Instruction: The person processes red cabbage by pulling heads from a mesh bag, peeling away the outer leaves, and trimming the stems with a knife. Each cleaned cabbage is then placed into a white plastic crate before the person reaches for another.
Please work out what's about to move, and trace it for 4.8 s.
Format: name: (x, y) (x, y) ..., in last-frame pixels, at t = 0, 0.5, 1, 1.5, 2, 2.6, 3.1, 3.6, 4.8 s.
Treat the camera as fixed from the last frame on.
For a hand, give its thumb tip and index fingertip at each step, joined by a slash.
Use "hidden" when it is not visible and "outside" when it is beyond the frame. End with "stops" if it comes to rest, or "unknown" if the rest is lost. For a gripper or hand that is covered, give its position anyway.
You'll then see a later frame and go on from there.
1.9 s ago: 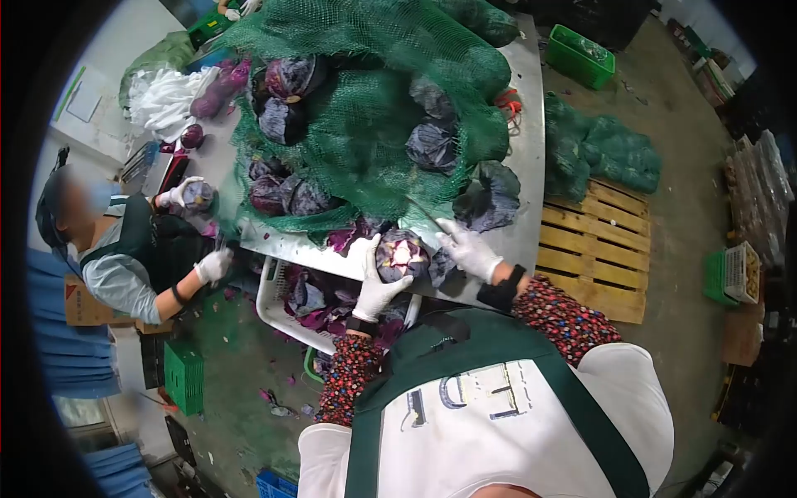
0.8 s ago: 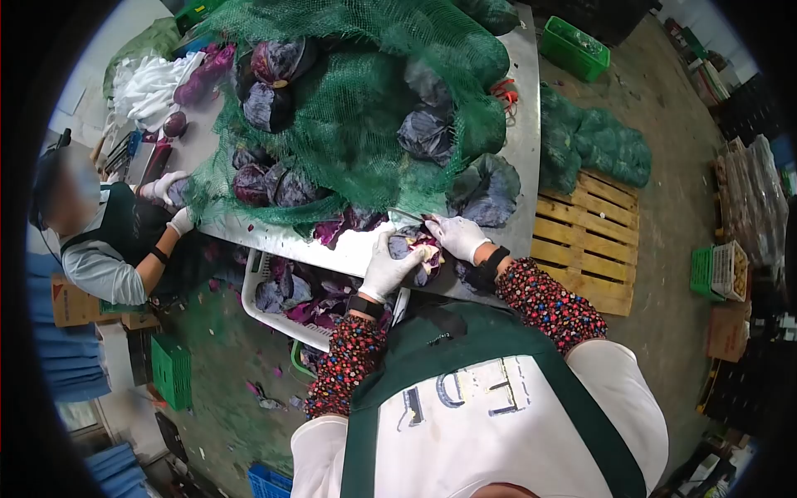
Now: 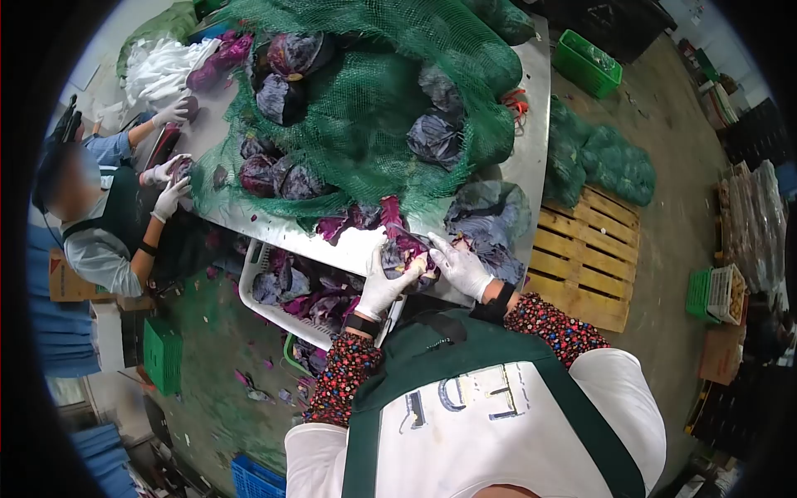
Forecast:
red cabbage head: (408, 260) (413, 254) (406, 265) (405, 263) (402, 268) (395, 246) (411, 240) (419, 235) (414, 253)
curved metal knife: (423, 238) (429, 224) (422, 216) (414, 227) (425, 212) (425, 224) (421, 224) (429, 213) (427, 229)
left hand: (414, 269)/(381, 245) (427, 260)/(387, 239) (415, 282)/(381, 247) (417, 284)/(385, 244) (409, 292)/(385, 250) (407, 275)/(380, 231) (424, 264)/(400, 216) (436, 250)/(405, 211) (421, 282)/(406, 226)
right hand: (432, 256)/(432, 235) (442, 247)/(440, 235) (423, 235)/(435, 225) (408, 270)/(417, 229) (428, 222)/(434, 218) (426, 244)/(432, 227) (428, 238)/(437, 204) (439, 222)/(436, 216) (435, 242)/(437, 229)

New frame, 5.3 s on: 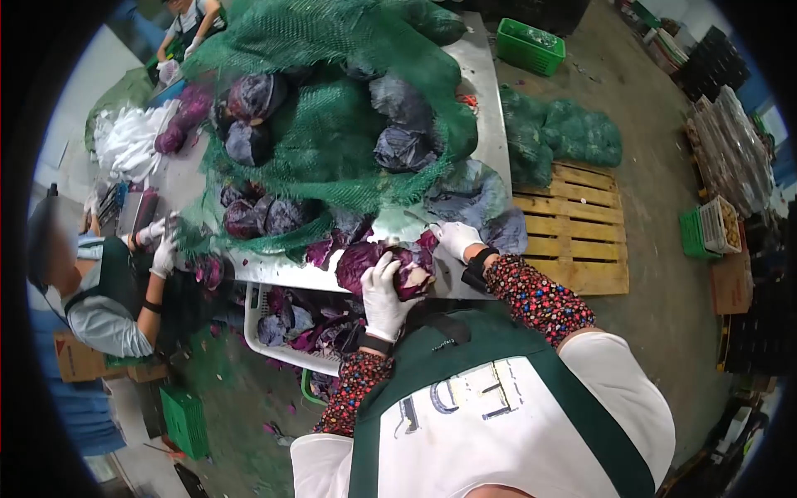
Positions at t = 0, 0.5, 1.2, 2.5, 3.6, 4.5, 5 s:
red cabbage head: (406, 270) (386, 278) (402, 268) (403, 268) (406, 265) (398, 246) (413, 227)
curved metal knife: (423, 223) (394, 258) (402, 239) (408, 238) (407, 234) (417, 235) (424, 234)
left hand: (418, 296)/(396, 259) (404, 296)/(366, 262) (402, 300)/(394, 255) (416, 298)/(388, 247) (411, 293)/(385, 252) (416, 258)/(376, 228) (432, 242)/(392, 212)
right hand: (430, 226)/(437, 227) (405, 263)/(405, 223) (407, 266)/(413, 236) (418, 254)/(419, 235) (411, 256)/(414, 232) (437, 248)/(437, 236) (447, 240)/(446, 235)

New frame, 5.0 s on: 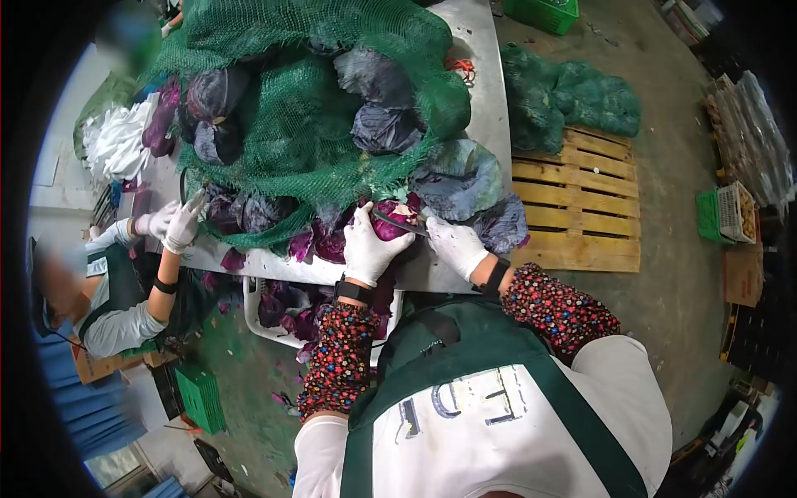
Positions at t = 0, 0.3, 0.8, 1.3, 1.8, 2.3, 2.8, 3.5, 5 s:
red cabbage head: (392, 222) (408, 224) (378, 238) (412, 236) (403, 227) (395, 241) (381, 247) stops
curved metal knife: (407, 227) (422, 204) (399, 240) (433, 219) (418, 228) (429, 224) (398, 227) (392, 228) (378, 227)
left hand: (413, 240)/(369, 205) (419, 243)/(384, 201) (396, 257)/(353, 221) (423, 259)/(387, 213) (419, 245)/(376, 206) (410, 264)/(374, 219) (408, 256)/(367, 240) (398, 258)/(351, 241) (385, 252)/(360, 234)
right hand: (433, 232)/(432, 226) (438, 217)/(439, 211) (425, 248)/(425, 237) (442, 223)/(442, 218) (441, 237)/(439, 228) (441, 230)/(436, 216) (409, 236)/(410, 219) (404, 234)/(405, 224) (397, 236)/(386, 226)

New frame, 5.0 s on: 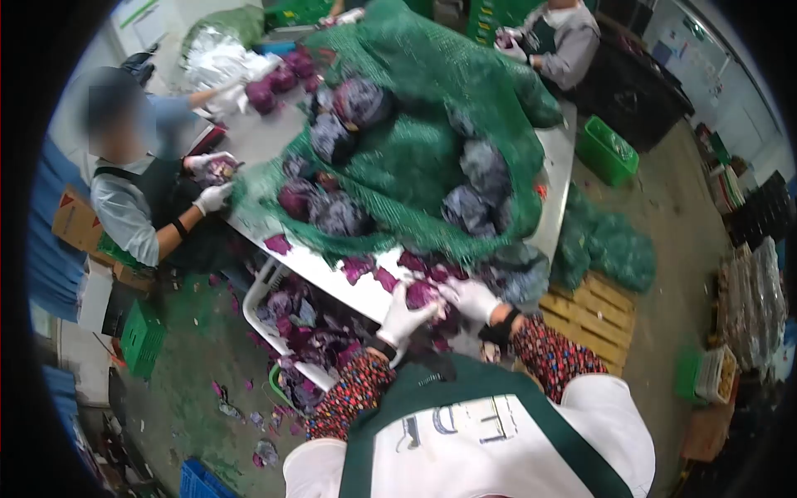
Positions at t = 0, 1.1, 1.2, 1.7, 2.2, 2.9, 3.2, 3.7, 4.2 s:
red cabbage head: (423, 299) (422, 310) (419, 309) (443, 312) (437, 301) (442, 300) (450, 309) (427, 299) (428, 298)
curved metal knife: (435, 283) hidden hidden (463, 279) (464, 298) (451, 282) (460, 278) (438, 272) (437, 295)
left hand: (431, 305)/(416, 282) (422, 329)/(401, 294) (414, 330)/(393, 296) (443, 337)/(442, 296) (448, 325)/(422, 277) (452, 321)/(428, 275) (457, 335)/(442, 285) (436, 321)/(408, 277) (430, 327)/(422, 275)
right hand: (447, 297)/(440, 286) (430, 275)/(442, 265) (431, 273)/(444, 262) (465, 291)/(473, 274) (472, 315)/(473, 301) (458, 291)/(458, 283) (463, 288)/(462, 284) (447, 287)/(445, 279) (439, 303)/(453, 287)

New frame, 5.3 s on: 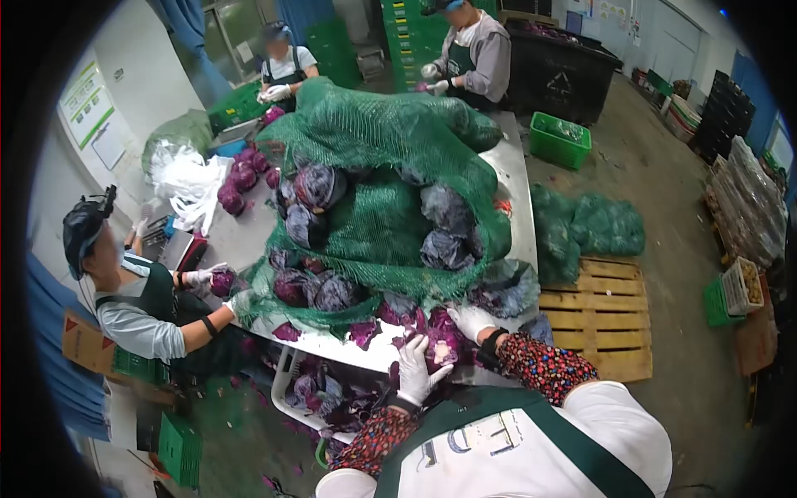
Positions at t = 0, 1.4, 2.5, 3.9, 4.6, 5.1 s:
red cabbage head: (437, 350) (442, 333) (432, 345) (422, 345) (408, 344) (367, 354)
left hand: (450, 368)/(424, 337) (459, 342)/(424, 322) (450, 361)/(413, 335) (437, 357)/(408, 333) (411, 346)/(396, 329) (382, 361)/(371, 338)
right hand: (449, 312)/(457, 314) (453, 321)/(455, 312) (452, 330)/(456, 322) (436, 318)/(443, 303) (436, 328)/(433, 321) (394, 352)/(386, 344)

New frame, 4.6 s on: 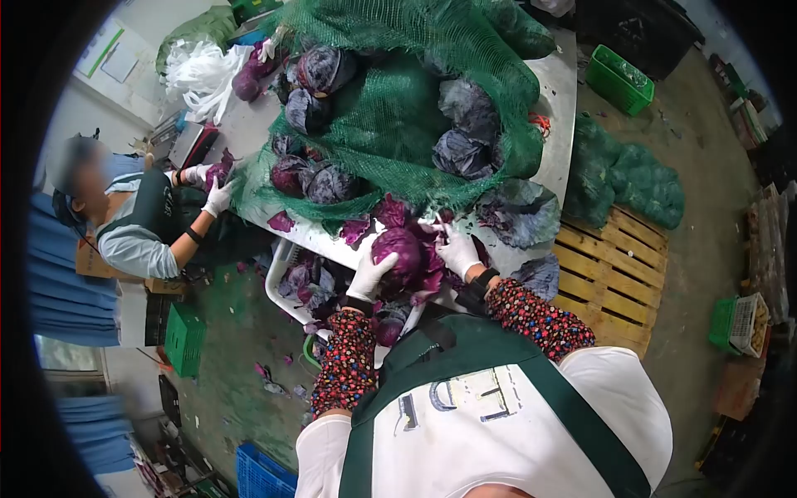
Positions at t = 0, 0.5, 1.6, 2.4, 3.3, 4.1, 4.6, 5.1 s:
red cabbage head: (396, 254) (339, 263) (360, 256) (361, 264) (367, 273) (314, 261) (382, 248) (385, 251)
curved metal knife: (440, 227) hidden (436, 181) (393, 245) (396, 249) (384, 224) (427, 222) (419, 235)
left hand: (398, 257)/(387, 234) (352, 274)/(349, 244) (333, 264)/(356, 238) (363, 270)/(336, 253) (348, 273)/(351, 253) (277, 280)/(303, 242) (397, 262)/(350, 227) (393, 263)/(352, 232)
right hand: (432, 240)/(432, 232) (380, 260)/(374, 248) (420, 246)/(427, 229) (395, 278)/(390, 255) (399, 284)/(402, 283) (385, 263)/(380, 234) (410, 260)/(412, 221) (420, 263)/(412, 229)

